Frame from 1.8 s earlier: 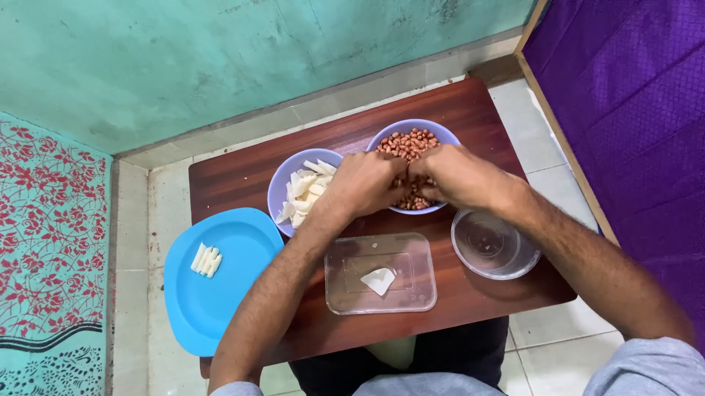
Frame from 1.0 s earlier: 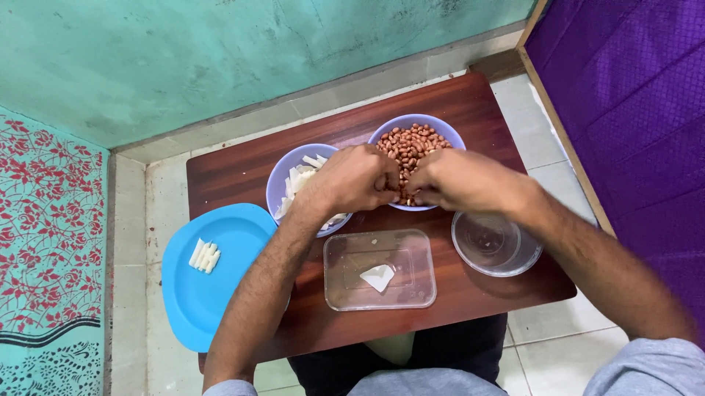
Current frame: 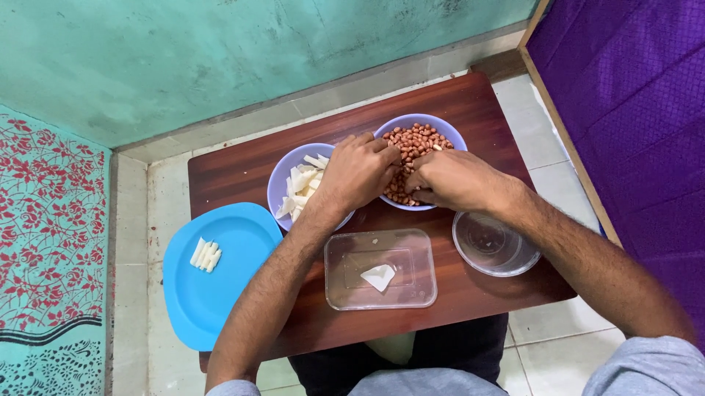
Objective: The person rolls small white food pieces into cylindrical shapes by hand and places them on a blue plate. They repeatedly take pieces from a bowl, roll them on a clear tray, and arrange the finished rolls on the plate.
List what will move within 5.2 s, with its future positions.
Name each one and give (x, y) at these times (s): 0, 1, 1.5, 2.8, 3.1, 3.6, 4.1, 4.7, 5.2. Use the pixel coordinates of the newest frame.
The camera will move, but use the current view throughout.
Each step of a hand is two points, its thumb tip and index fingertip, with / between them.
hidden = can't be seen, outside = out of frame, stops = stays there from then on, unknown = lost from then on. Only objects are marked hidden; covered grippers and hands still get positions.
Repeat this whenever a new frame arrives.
left hand: (393, 169)/(393, 158) (394, 180)/(394, 165) (405, 199)/(405, 194) (403, 184)/(406, 142) (400, 176)/(404, 137) (396, 165)/(401, 132) (402, 172)/(407, 153) (391, 203)/(399, 193) (379, 270)/(375, 269)
right hand: (415, 196)/(421, 193) (434, 156)/(424, 154) (423, 174)/(422, 174) (421, 145)/(424, 147) (429, 128)/(429, 134) (425, 150)/(426, 152) (427, 131)/(427, 131) (433, 145)/(428, 139) (389, 263)/(384, 259)

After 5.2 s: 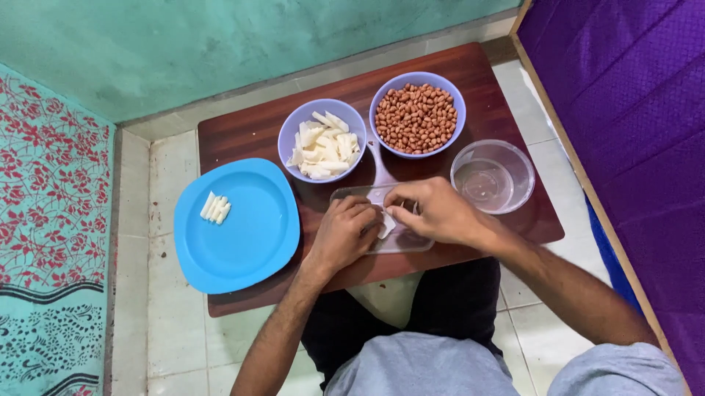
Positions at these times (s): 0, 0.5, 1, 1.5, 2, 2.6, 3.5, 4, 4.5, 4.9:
thin white food sheet: (384, 224) (380, 218) (377, 214) (377, 210) (378, 201) (375, 209) (376, 213) (375, 210) (373, 205) (372, 205)
left hand: (379, 226)/(375, 225) (377, 223)/(378, 210) (374, 219)/(373, 210) (374, 216)/(373, 212) (370, 213)/(374, 203) (371, 223)/(369, 221) (370, 218)/(375, 211) (371, 217)/(373, 199) (373, 214)/(365, 192) (371, 213)/(365, 188)

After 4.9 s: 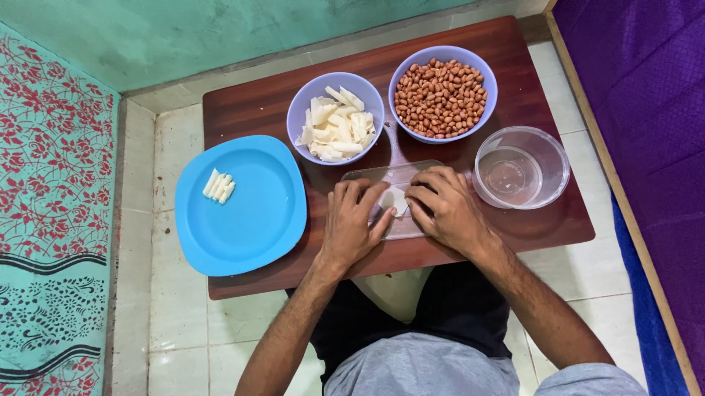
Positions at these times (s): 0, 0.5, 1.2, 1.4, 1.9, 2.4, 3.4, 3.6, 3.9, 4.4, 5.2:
thin white food sheet: (393, 201) (393, 196) (395, 191) (395, 190) (397, 192) (398, 194) (397, 188) stops
left hand: (392, 210)/(387, 183) (394, 211)/(388, 186) (397, 206)/(395, 204) (397, 204)/(395, 205) (397, 206)/(394, 205) (395, 206)/(394, 205) (399, 202)/(393, 203) (399, 201)/(391, 201) (395, 198)/(393, 199) stops

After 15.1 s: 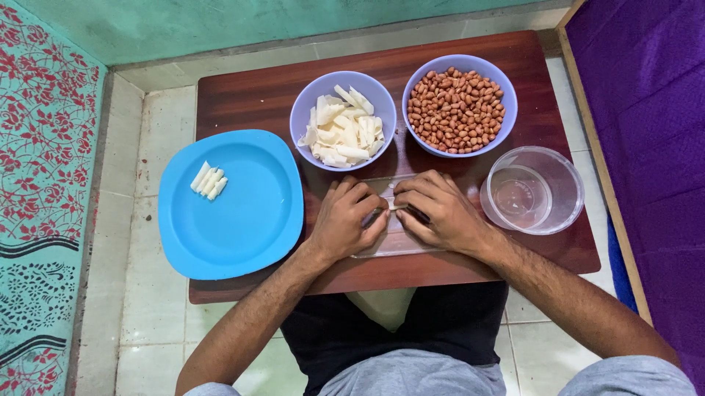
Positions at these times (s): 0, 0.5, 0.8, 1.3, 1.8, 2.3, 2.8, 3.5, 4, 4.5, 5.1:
right hand: (399, 211)/(394, 202) (397, 210)/(394, 201) (398, 207)/(394, 202) (399, 208)/(395, 202) (399, 213)/(390, 201) (400, 212)/(394, 207) (397, 216)/(393, 217) (398, 213)/(392, 214) (402, 209)/(396, 210) stops

